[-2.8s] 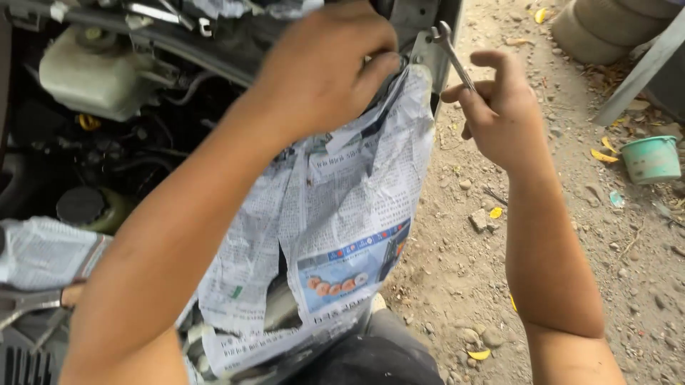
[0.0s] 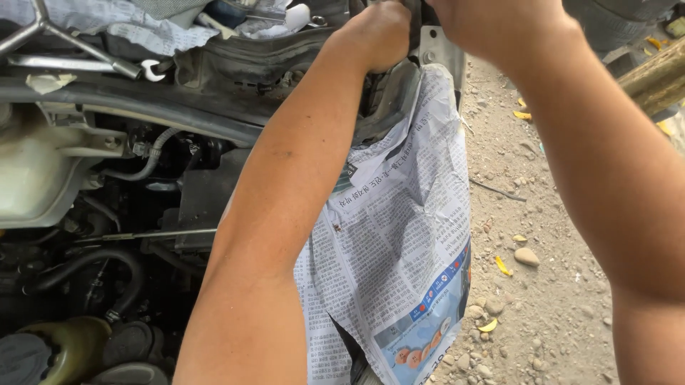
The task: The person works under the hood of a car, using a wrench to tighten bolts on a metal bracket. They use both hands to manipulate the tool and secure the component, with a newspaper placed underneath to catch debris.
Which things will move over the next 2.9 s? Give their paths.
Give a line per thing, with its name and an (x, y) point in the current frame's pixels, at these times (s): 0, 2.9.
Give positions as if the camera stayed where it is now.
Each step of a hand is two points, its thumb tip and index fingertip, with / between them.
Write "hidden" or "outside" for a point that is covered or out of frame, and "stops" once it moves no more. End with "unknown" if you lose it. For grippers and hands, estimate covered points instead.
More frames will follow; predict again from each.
left hand: (389, 40)/(388, 40) (406, 36)/(423, 22)

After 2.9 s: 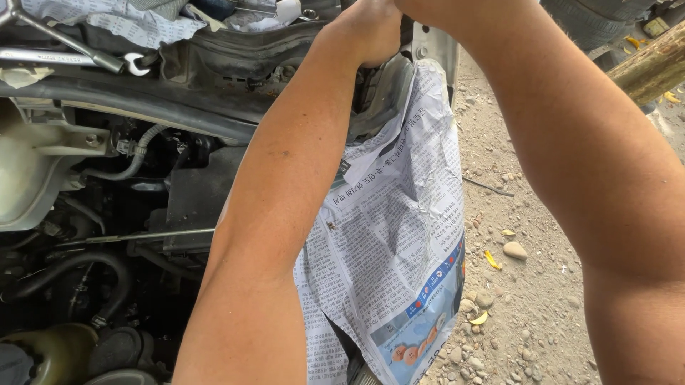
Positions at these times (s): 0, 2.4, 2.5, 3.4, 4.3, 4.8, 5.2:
left hand: (387, 31)/(403, 17) (378, 30)/(390, 25) (380, 35)/(393, 29) (381, 30)/(391, 27) (390, 28)/(399, 23) (381, 33)/(388, 32) (382, 34)/(389, 34)

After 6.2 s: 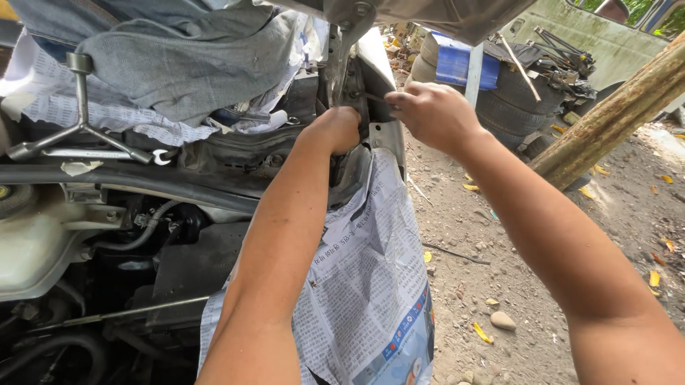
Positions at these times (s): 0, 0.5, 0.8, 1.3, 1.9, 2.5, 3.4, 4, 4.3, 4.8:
small steel combination wrench: (383, 101) (373, 67) (364, 63) (351, 68) (380, 85) (364, 85) (357, 94) (352, 101) (339, 109) hidden
left hand: (352, 132)/(358, 131) (352, 132)/(359, 130) (352, 133)/(362, 130) (351, 133)/(360, 129) (346, 135)/(358, 130) (348, 135)/(356, 131) (357, 97)/(369, 78) (345, 107)/(348, 94) (340, 108)/(339, 96) (329, 118)/(337, 110)
right hand: (388, 111)/(384, 101) (369, 67)/(379, 72) (359, 64)/(374, 70) (343, 72)/(361, 76) (388, 82)/(386, 76) (378, 93)/(377, 82) (372, 102)/(373, 93) (352, 179)/(353, 149) (354, 171)/(345, 158) (355, 171)/(347, 157)

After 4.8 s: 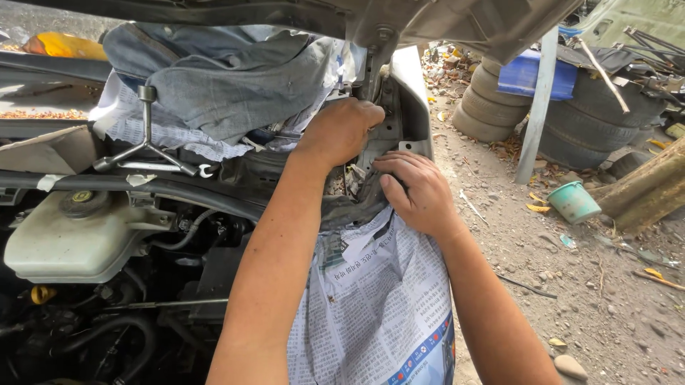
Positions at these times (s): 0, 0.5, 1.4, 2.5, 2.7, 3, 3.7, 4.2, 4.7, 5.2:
small steel combination wrench: hidden hidden (387, 101) (386, 72) (388, 71) (387, 72) (387, 143) (384, 141) stops
left hand: (364, 131)/(372, 124) (416, 132)/(415, 132) (398, 109)/(392, 99) (389, 94)/(388, 89) (390, 94)/(388, 91) (388, 94)/(386, 91) (388, 128)/(388, 129) (378, 142)/(392, 135) (383, 141)/(394, 148) (377, 137)/(393, 139)
right hand: (384, 180)/(378, 167) (383, 178)/(384, 169) (385, 178)/(380, 166) (383, 178)/(378, 166) (383, 179)/(378, 166) (384, 178)/(379, 165) (384, 179)/(379, 167) (378, 156)/(387, 140) (377, 153)/(391, 146) (373, 149)/(386, 146)

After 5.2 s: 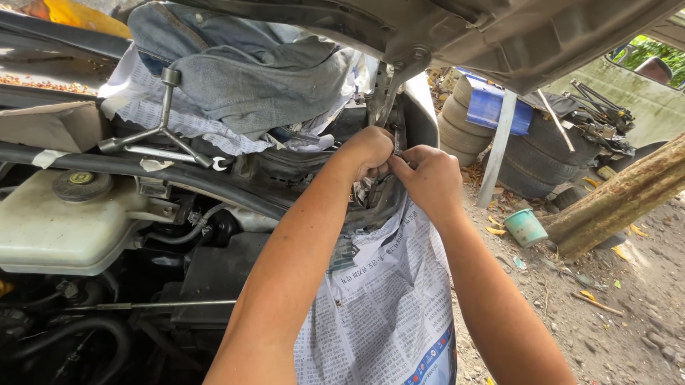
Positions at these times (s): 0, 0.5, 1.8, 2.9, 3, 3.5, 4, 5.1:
small steel combination wrench: (396, 149) hidden (421, 132) (408, 123) (406, 122) (389, 138) (414, 140) (393, 122)
left hand: (387, 148)/(401, 152) (389, 140)/(391, 156) (394, 171)/(399, 170) (393, 172)/(394, 167) (393, 173)/(394, 171) (396, 172)/(399, 174) (398, 168)/(393, 167) (391, 172)/(391, 171)
right hand: (392, 159)/(403, 158) (385, 157)/(393, 156) (433, 137)/(438, 129) (421, 127)/(410, 118) (420, 126)/(409, 116) (400, 147)/(395, 138) (431, 150)/(426, 143) (391, 119)/(413, 119)

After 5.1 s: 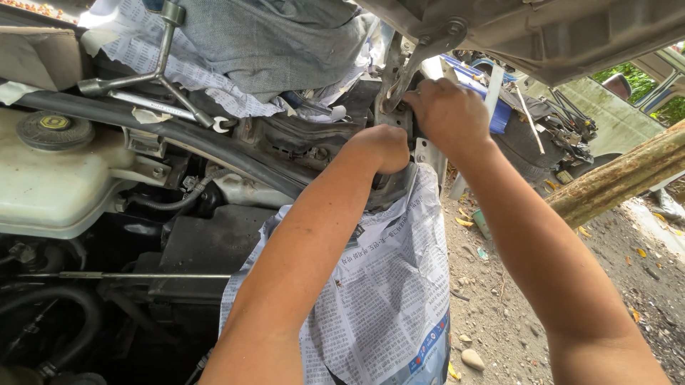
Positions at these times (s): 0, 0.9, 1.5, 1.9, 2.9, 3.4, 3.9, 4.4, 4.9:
small steel combination wrench: (407, 99) (432, 111) (407, 104) (412, 108) (425, 123) (419, 105) (422, 113) (425, 120) (415, 130)
right hand: (405, 97)/(428, 99) (445, 105)/(462, 106) (412, 97)/(431, 97) (389, 117)/(406, 110) (440, 122)/(441, 109) (430, 108)/(429, 100) (418, 135)/(418, 133) (436, 127)/(437, 119) (405, 132)/(406, 126)

